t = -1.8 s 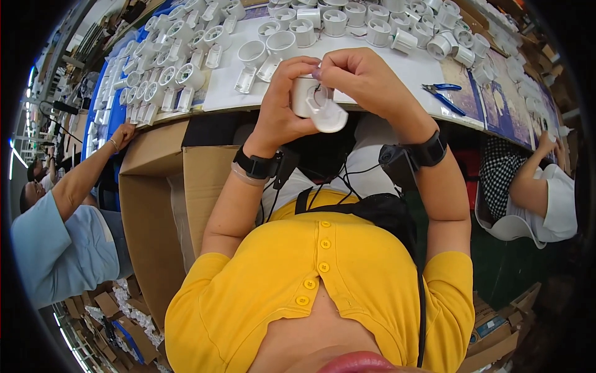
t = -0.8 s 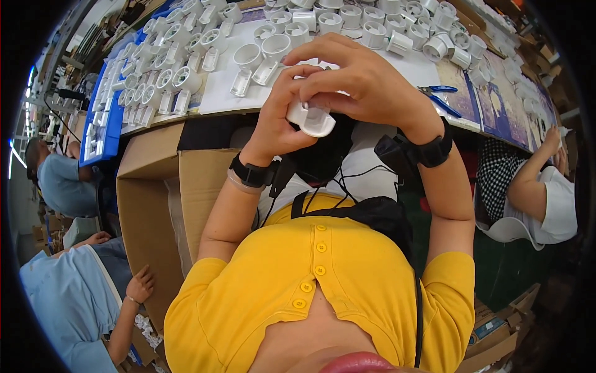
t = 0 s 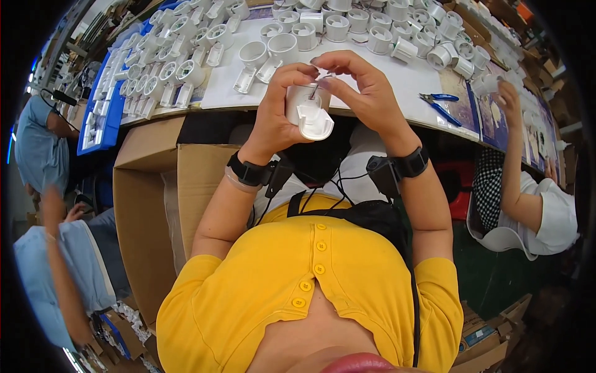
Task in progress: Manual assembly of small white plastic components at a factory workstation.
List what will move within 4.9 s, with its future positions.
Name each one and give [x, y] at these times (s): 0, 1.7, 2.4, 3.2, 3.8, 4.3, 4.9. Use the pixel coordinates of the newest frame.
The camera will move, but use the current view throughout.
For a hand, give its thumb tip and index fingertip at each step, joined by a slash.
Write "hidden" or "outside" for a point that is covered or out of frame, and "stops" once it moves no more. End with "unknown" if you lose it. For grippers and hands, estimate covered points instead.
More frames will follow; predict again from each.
white cylindrical housing with handle and wired insert: [309, 107] [320, 98] [331, 105] [329, 107] [324, 95] [325, 107] [321, 113]
left hand: [329, 127]/[309, 81] [333, 123]/[310, 62] [351, 124]/[319, 71] unknown
right hand: [327, 85]/[319, 76] [349, 65]/[328, 66] [334, 76]/[317, 79] [333, 81]/[317, 83] [331, 75]/[324, 72] [323, 70]/[319, 74] [340, 84]/[332, 71]

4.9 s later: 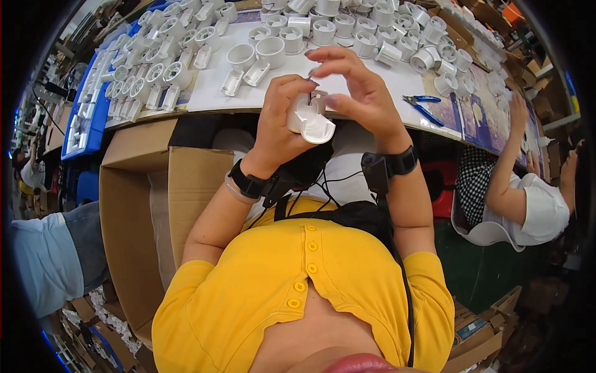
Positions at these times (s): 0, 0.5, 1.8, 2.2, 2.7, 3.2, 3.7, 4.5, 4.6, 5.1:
white cylindrical housing with handle and wired insert: [309, 114] [311, 114] [294, 91] [337, 75] [326, 83] [321, 64] [314, 74] [289, 76] [299, 75] [302, 74]
left hand: [320, 119]/[310, 83] [327, 122]/[306, 82] [306, 85]/[293, 60] [333, 85]/[318, 50] [303, 69]/[304, 49] [326, 83]/[304, 47] [325, 97]/[300, 45] [281, 70]/[282, 54] [289, 75]/[283, 58] [287, 77]/[285, 59]
right hand: [329, 85]/[321, 72] [316, 87]/[316, 82] [316, 88]/[313, 66] [360, 54]/[336, 44] [360, 51]/[330, 53] [383, 43]/[362, 33] [306, 98]/[323, 41] [303, 76]/[307, 46] [303, 77]/[305, 48] [307, 77]/[310, 52]

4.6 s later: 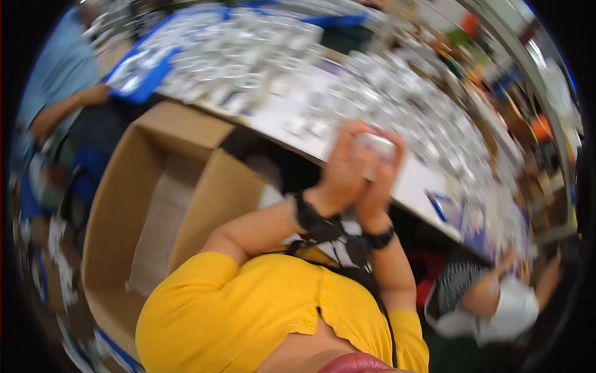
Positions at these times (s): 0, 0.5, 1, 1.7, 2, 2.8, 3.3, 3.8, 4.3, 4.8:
white cylindrical housing with handle and wired insert: [373, 152] [375, 152] [358, 148] [358, 158] [371, 161] [374, 157] [325, 122] [175, 45] [196, 49] [199, 49]
left hand: [366, 148]/[368, 132] [367, 150]/[370, 134] [358, 149]/[351, 111] [383, 169]/[376, 137] [385, 177]/[382, 128] [345, 168]/[358, 112] [322, 146]/[321, 97] [181, 51]/[180, 51] [198, 55]/[187, 48] [204, 56]/[186, 42]
right hand: [377, 155]/[386, 132] [378, 156]/[385, 136] [396, 145]/[382, 119] [386, 156]/[384, 139] [387, 164]/[392, 137] [370, 175]/[387, 135] [375, 169]/[382, 147] [383, 177]/[384, 166] stops

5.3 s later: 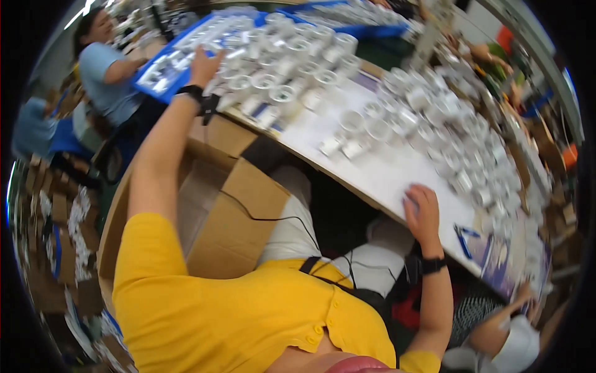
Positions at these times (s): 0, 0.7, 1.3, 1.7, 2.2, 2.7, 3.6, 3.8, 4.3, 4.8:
empty white cylindrical housing with handle and grille: [375, 133] [375, 133] [375, 133] [375, 133] [375, 133] [375, 133] [375, 133] [375, 133] [393, 150] [425, 179]
left hand: [233, 50]/[210, 44] outside outside [293, 299]/[313, 301] [261, 289]/[272, 287] [289, 278]/[298, 276] [354, 146]/[360, 129] [378, 132]/[377, 109] [389, 168]/[390, 161] [413, 202]/[421, 181]
right hand: [411, 204]/[413, 194] [404, 199]/[407, 194] [407, 187]/[411, 182] [418, 174]/[421, 175] [428, 172]/[430, 170] [427, 172]/[428, 170] [419, 186]/[419, 184] [418, 189]/[418, 189] [417, 196]/[420, 191] [428, 188]/[434, 166]

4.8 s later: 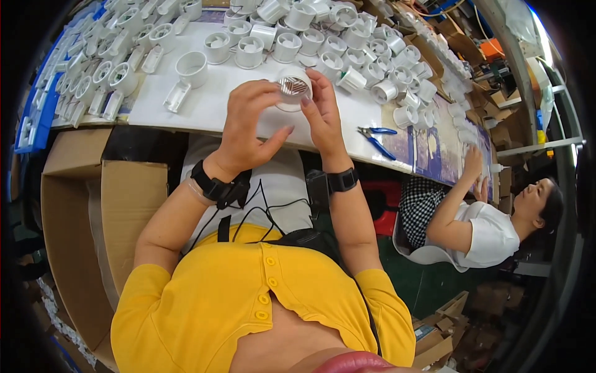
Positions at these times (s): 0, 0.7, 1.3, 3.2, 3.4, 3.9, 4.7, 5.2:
empty white cylindrical housing with handle and grille: [292, 90] [275, 103] [279, 105] [249, 74] [250, 72] [250, 72] [267, 79] [272, 82]
white cylindrical motor insert with wires: hidden hidden hidden [302, 103] [302, 103] [297, 116] [281, 112] [279, 118]
left hand: [288, 121]/[284, 94] [273, 125]/[265, 86] [274, 125]/[264, 90] [241, 78]/[251, 71] [240, 76]/[253, 70] [251, 89]/[247, 66] [259, 96]/[253, 67] [263, 106]/[259, 71]
right hand: [304, 98]/[306, 72] [288, 110]/[289, 87] [294, 109]/[299, 89] [296, 115]/[316, 82] [294, 115]/[300, 80] [288, 113]/[283, 108] [279, 95]/[280, 88] [276, 105]/[275, 97]

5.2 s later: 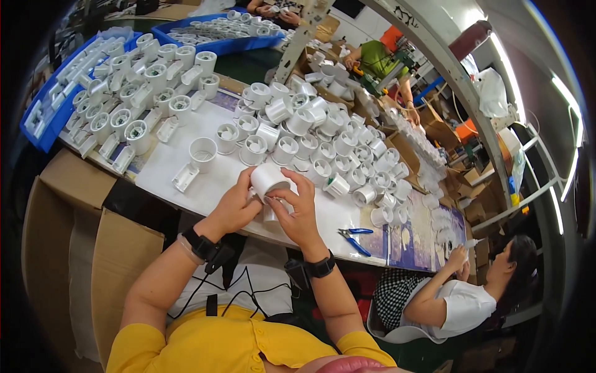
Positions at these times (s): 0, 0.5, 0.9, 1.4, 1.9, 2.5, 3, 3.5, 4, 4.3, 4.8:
right hand: [269, 202]/[270, 196] [269, 202]/[269, 196] [269, 201]/[269, 195] [271, 208]/[269, 199] [269, 209]/[269, 201] [267, 207]/[268, 199] [284, 203]/[287, 199] [275, 205]/[277, 197] [276, 198]/[278, 195] [273, 194]/[269, 191] [273, 208]/[267, 201]

